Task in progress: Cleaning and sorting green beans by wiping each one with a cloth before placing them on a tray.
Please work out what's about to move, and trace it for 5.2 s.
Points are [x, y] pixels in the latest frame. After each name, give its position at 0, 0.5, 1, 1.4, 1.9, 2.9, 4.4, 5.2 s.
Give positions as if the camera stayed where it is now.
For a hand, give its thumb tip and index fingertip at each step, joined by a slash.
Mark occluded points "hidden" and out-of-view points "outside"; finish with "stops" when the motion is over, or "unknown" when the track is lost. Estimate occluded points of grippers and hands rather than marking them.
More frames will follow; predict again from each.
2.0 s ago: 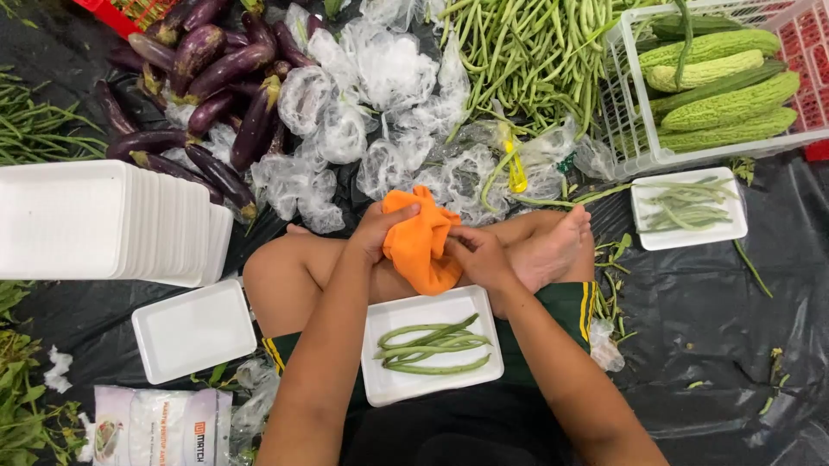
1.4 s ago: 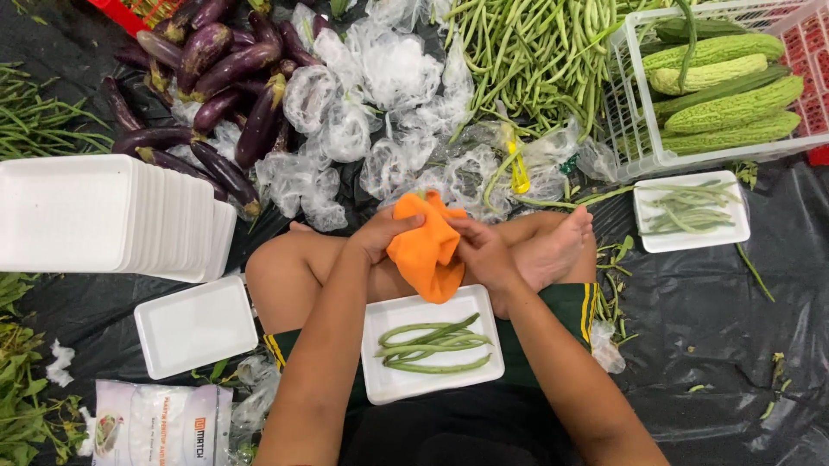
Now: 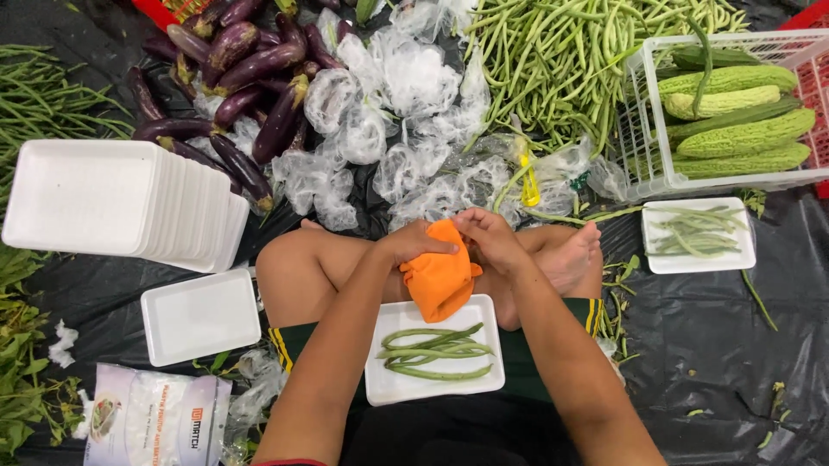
orange cloth: [439, 273] [442, 245] [444, 236] [445, 238] [428, 235] outside outside outside
green bean: hidden [509, 183] [438, 187] [459, 207] [489, 237] hidden [575, 440] hidden
left hand: [456, 250]/[446, 249] [446, 211]/[438, 216] [442, 217]/[439, 210] [446, 212]/[439, 211] [424, 210]/[410, 203] outside/[461, 444] [435, 447]/[428, 414] [460, 465]/[449, 443]
right hand: [457, 220]/[456, 222] [523, 185]/[524, 192] [455, 216]/[453, 195] [458, 216]/[450, 212] [507, 245]/[497, 232] outside outside/[609, 452] outside

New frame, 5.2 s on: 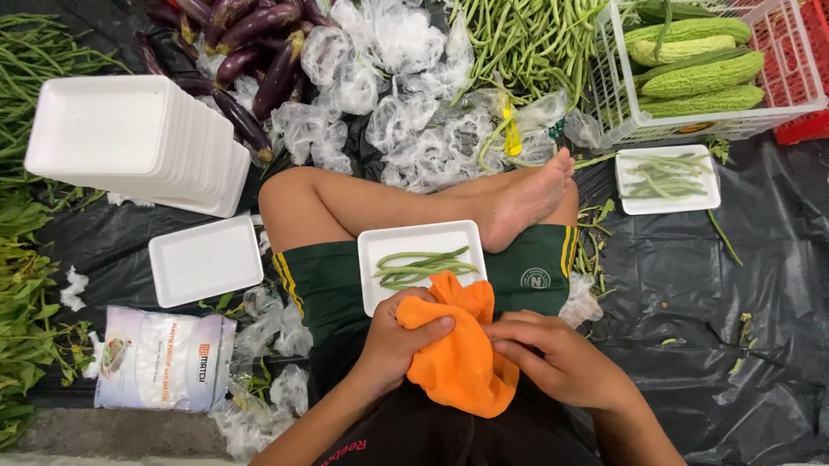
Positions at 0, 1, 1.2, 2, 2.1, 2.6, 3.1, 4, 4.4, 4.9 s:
green bean: hidden hidden hidden [453, 291] [460, 291] [498, 293] [538, 295] [509, 344] [527, 320] [522, 331]
left hand: [445, 324]/[436, 311] [448, 318]/[445, 308] [451, 320]/[443, 307] [451, 324]/[450, 294] [451, 317]/[450, 298] [459, 326]/[449, 317] [450, 322]/[447, 296] [458, 330]/[452, 321] [438, 312]/[435, 297] [452, 321]/[452, 303]
right hand: [500, 350]/[477, 340] [489, 341]/[462, 330] [502, 348]/[480, 335] [490, 326]/[468, 302] [479, 336]/[457, 314] [513, 351]/[491, 345] [595, 318]/[581, 303] [522, 347]/[497, 342] [587, 331]/[566, 324] [487, 338]/[464, 325]

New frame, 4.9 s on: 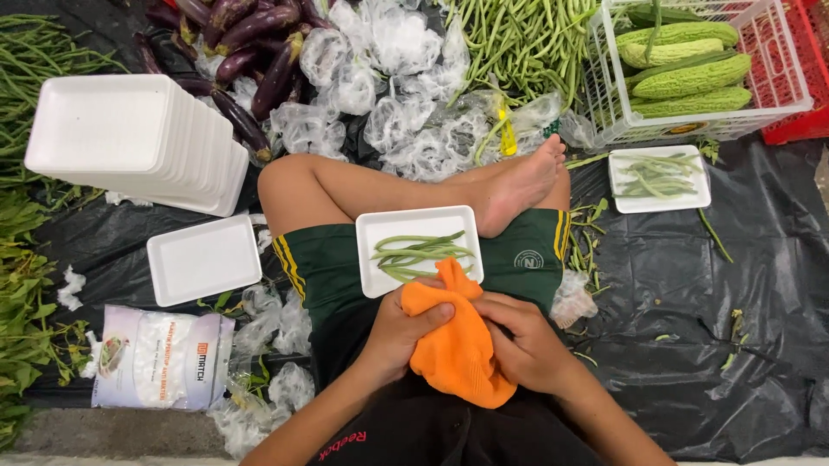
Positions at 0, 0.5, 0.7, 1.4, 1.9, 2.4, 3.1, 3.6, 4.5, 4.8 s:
orange cloth: [456, 337] [459, 338] [449, 323] [449, 332] [465, 365] [469, 371] [474, 360] [465, 338] stops
green bean: [516, 320] [511, 331] [536, 289] [480, 290] [443, 291] [471, 289] [493, 300] [443, 290] [409, 294] [445, 298]
left hand: [447, 312]/[447, 294] [448, 310]/[444, 301] [438, 293]/[430, 285] [434, 300]/[442, 291] [455, 333]/[466, 326] [468, 351]/[475, 341] [444, 363]/[461, 301] [451, 341]/[450, 311] [454, 332]/[454, 296] [450, 329]/[449, 302]
right hand: [482, 326]/[459, 314] [535, 333]/[508, 328] [592, 302]/[560, 288] [484, 342]/[459, 331] [492, 299]/[477, 281] [468, 293]/[462, 300] [503, 320]/[492, 293] [485, 342]/[473, 310] [480, 329]/[456, 304] [500, 336]/[474, 322]

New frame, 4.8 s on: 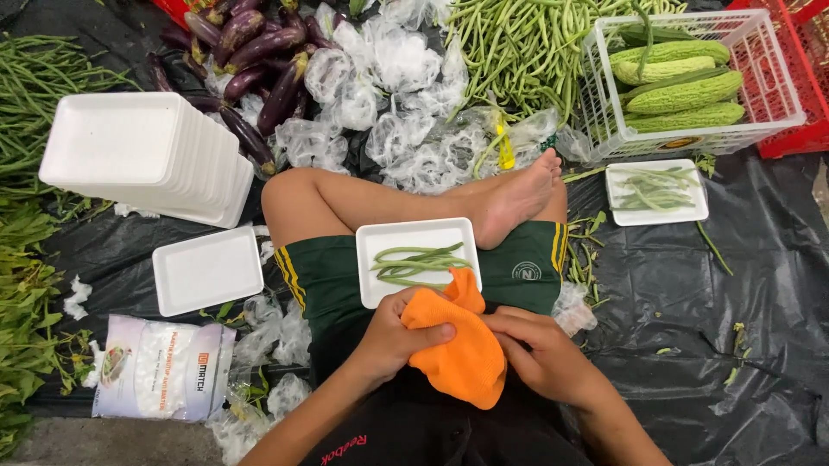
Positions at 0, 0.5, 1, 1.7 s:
orange cloth: [457, 342] [407, 296] [451, 346] [303, 252]
green bean: [444, 303] [500, 310] [404, 296] [466, 272]
left hand: [449, 334]/[448, 307] [388, 295]/[385, 268] [446, 331]/[446, 307] [252, 244]/[263, 229]
right hand: [497, 341]/[472, 326] [543, 328]/[518, 310] [468, 344]/[447, 315] [505, 298]/[482, 276]

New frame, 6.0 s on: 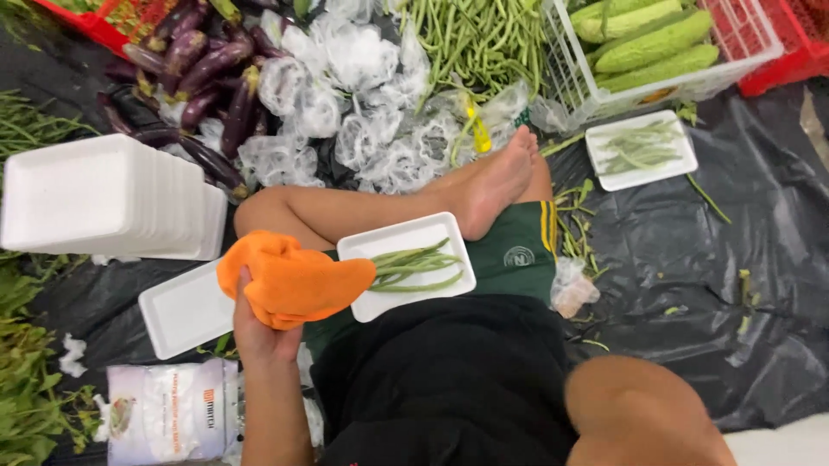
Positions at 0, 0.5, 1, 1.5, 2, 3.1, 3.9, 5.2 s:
orange cloth: [293, 278] [294, 277] [300, 266] [365, 178] [388, 179] [380, 210] [380, 203] [390, 203]
left hand: [244, 272]/[263, 257] [245, 273]/[262, 259] [251, 259]/[268, 245] [341, 159]/[345, 155] [375, 158]/[376, 166] [366, 179]/[374, 186] [365, 173]/[375, 182] [380, 183]/[384, 182]

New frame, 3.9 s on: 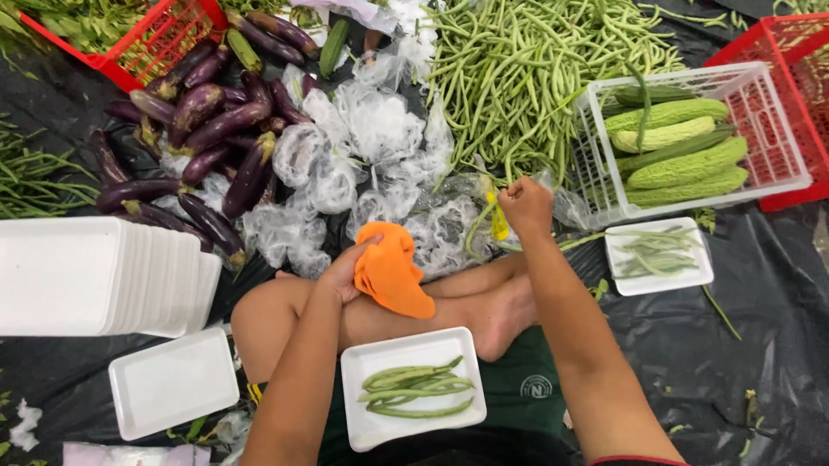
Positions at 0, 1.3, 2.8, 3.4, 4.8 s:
orange cloth: [390, 269] [402, 276] stops
green bean: [509, 168] hidden [372, 220] [439, 293] [362, 240]
left hand: [377, 238]/[386, 243] [394, 256]/[397, 250] stops
right hand: [507, 193]/[512, 199] [427, 283]/[413, 280] [417, 277]/[410, 259] [465, 306]/[447, 293] [425, 279]/[421, 280]

